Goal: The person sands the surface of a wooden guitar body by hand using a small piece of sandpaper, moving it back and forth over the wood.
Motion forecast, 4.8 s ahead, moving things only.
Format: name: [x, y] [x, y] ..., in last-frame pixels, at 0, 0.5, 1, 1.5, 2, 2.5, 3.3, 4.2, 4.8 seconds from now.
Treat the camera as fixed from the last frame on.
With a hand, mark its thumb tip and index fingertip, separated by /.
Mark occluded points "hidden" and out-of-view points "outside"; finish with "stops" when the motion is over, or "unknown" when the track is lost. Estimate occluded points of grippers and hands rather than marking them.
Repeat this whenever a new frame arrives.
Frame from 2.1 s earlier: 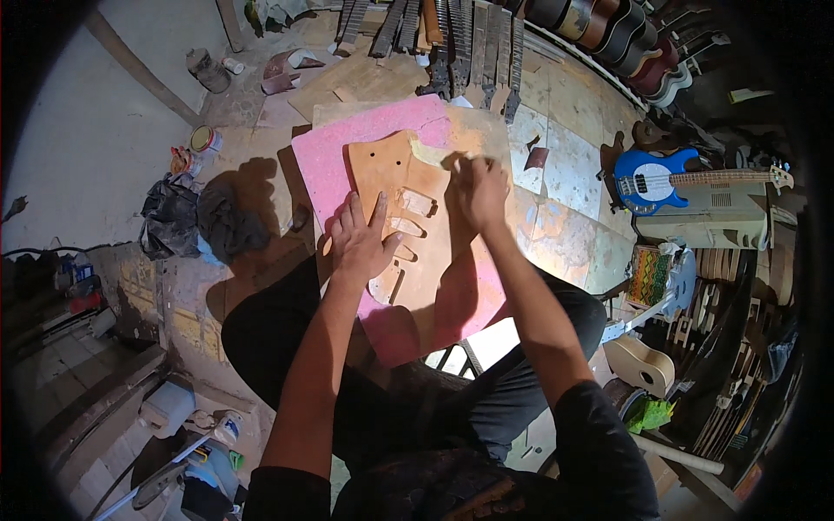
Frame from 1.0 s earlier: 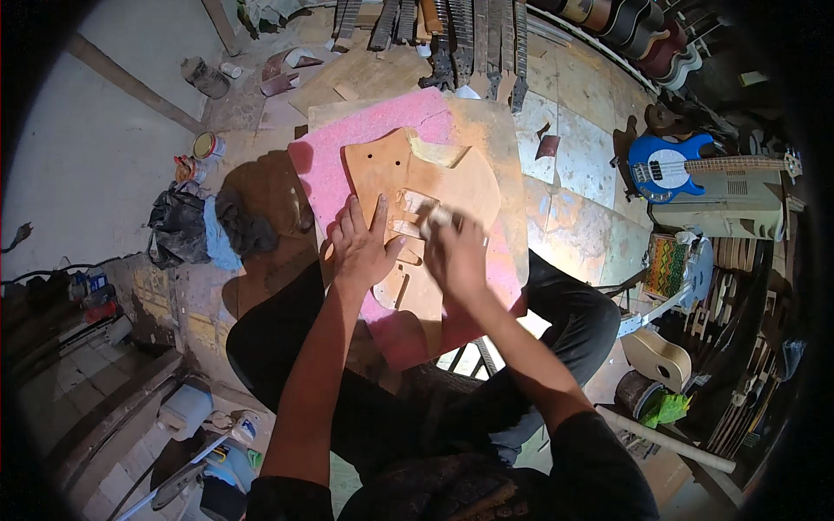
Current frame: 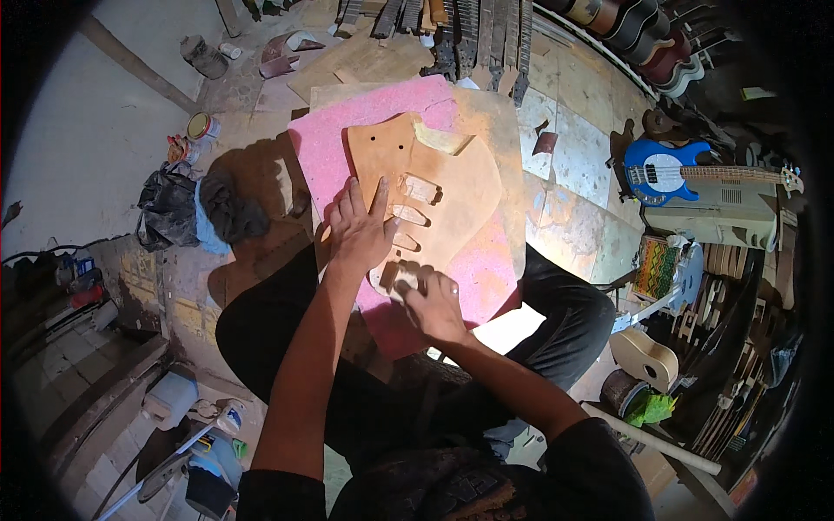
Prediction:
small sandpaper block: [405, 280] [405, 281] [400, 297] [412, 280] [523, 138] [557, 200] [538, 195] [537, 195] [529, 200]
left hand: [395, 219]/[380, 178] [396, 219]/[382, 178] [395, 219]/[381, 178] [393, 220]/[380, 178] [396, 221]/[380, 180] [458, 258]/[481, 222] [448, 340]/[464, 310] [426, 279]/[424, 239] [433, 291]/[389, 281]
right hand: [411, 292]/[404, 272] [413, 297]/[404, 274] [410, 313]/[399, 289] [417, 289]/[414, 268] [515, 145]/[532, 133] [550, 207]/[561, 196] [533, 196]/[548, 185] [531, 200]/[545, 187] [523, 205]/[536, 191]

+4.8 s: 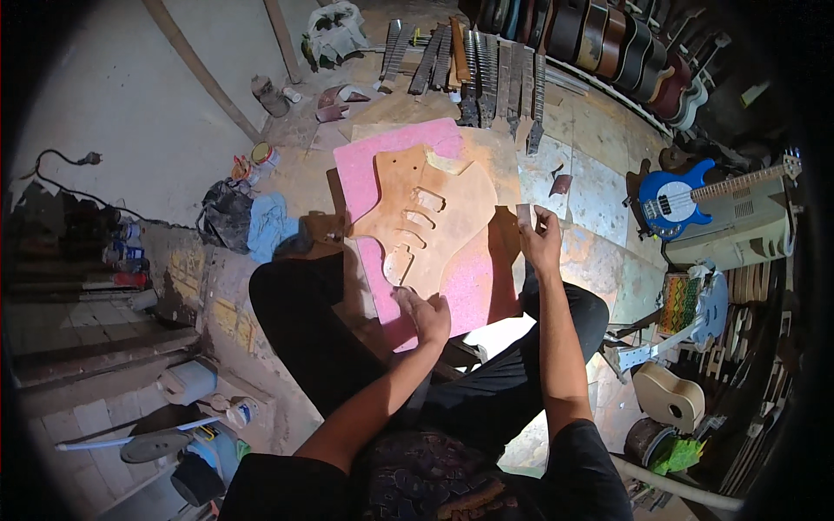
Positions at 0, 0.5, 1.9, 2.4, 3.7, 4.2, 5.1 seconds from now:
small sandpaper block: [526, 216] [530, 223] [493, 176] [494, 186] [441, 279] [447, 260] [472, 182]
left hand: [443, 299]/[405, 287] [440, 294]/[427, 292] [391, 268]/[385, 267] [379, 259]/[377, 259] [410, 216]/[397, 193] [416, 217]/[400, 192] [419, 219]/[411, 195]
right hand: [520, 219]/[533, 210] [527, 226]/[539, 217] [490, 167]/[493, 164] [489, 180]/[491, 173] [441, 295]/[439, 277] [449, 274]/[448, 258] [467, 203]/[471, 190]

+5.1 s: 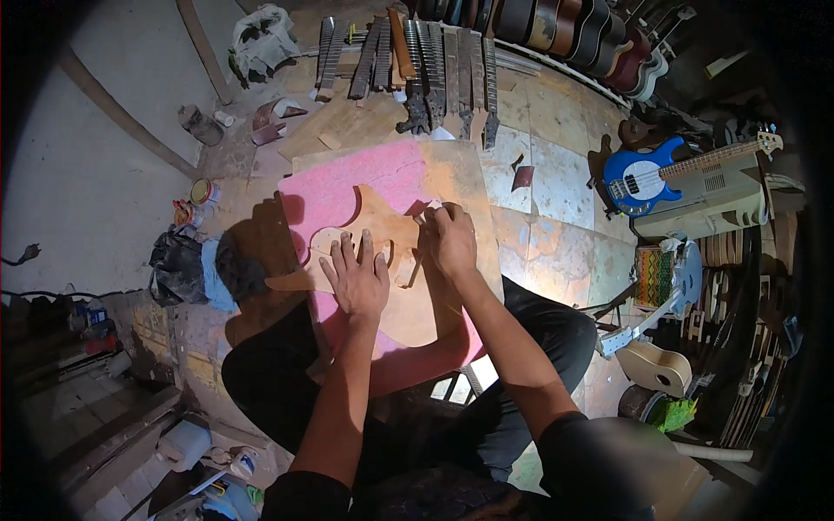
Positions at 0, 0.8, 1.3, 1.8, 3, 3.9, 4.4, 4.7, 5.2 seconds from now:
small sandpaper block: [434, 211] [414, 299] [419, 302] [423, 300] [444, 218] [425, 284] [422, 288] [443, 211] [446, 198]
right hand: [431, 236]/[434, 221] [423, 306]/[419, 290] [422, 311]/[422, 296] [428, 309]/[428, 292] [437, 232]/[442, 225] [426, 294]/[428, 281] [421, 303]/[423, 286] [438, 236]/[444, 215] [443, 217]/[451, 201]

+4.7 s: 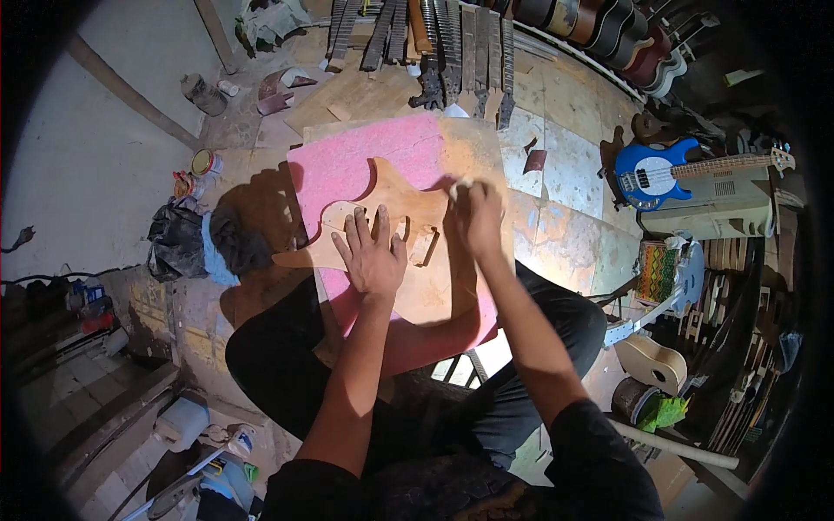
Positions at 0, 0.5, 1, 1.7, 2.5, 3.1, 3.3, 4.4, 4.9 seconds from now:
small sandpaper block: [460, 190] [464, 177] [455, 185] [431, 254] [453, 215] [476, 183] [475, 232] [493, 217] [476, 242]
right hand: [453, 216]/[461, 194] [460, 196]/[469, 180] [451, 206]/[456, 187] [429, 273]/[433, 252] [448, 242]/[452, 222] [471, 203]/[479, 188] [470, 243]/[478, 225] [477, 237]/[489, 222] [463, 259]/[477, 244]

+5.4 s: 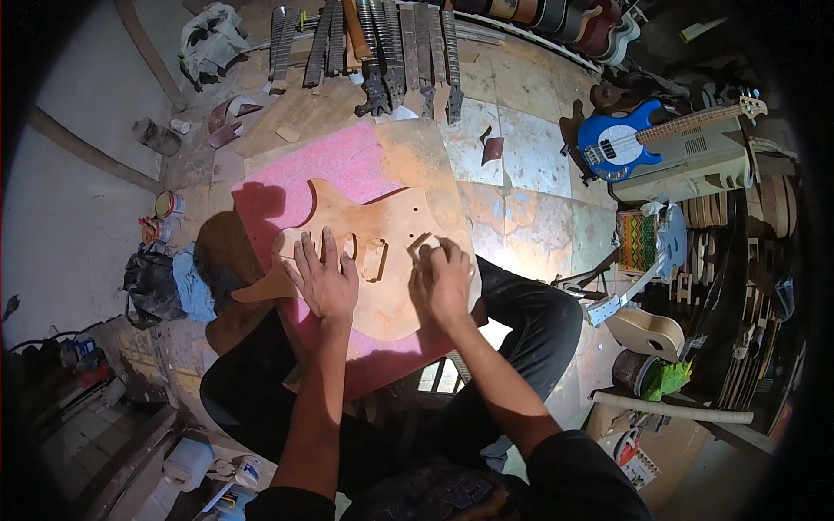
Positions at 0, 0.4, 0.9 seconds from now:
small sandpaper block: [429, 246] [435, 243] [453, 225]
right hand: [431, 262]/[434, 246] [431, 257]/[440, 241] [445, 245]/[454, 230]

